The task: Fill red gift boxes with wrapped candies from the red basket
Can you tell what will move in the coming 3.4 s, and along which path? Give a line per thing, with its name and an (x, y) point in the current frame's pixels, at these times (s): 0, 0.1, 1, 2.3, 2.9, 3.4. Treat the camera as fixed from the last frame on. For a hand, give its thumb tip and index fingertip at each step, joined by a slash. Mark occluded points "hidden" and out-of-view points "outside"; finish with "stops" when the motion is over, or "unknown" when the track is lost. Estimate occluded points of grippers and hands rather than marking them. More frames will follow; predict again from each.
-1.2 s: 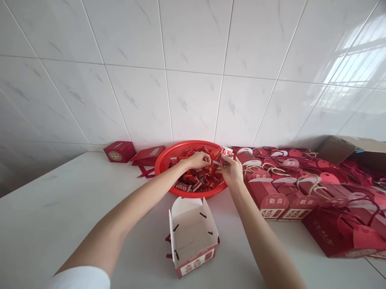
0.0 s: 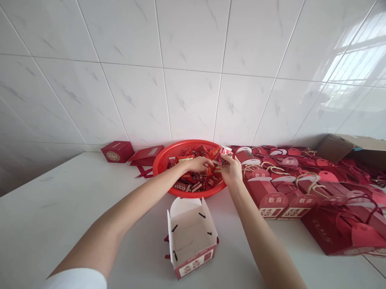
bunch of red wrapped candies: (224, 155) (224, 155) (224, 153) (207, 182) (269, 146) (275, 142)
left hand: (205, 170)/(214, 169) (205, 170)/(215, 169) (203, 166)/(206, 160) unknown
right hand: (220, 154)/(227, 154) (220, 154)/(227, 154) (221, 151)/(226, 150) (202, 198)/(201, 182) (261, 152)/(265, 143) (268, 145)/(267, 139)

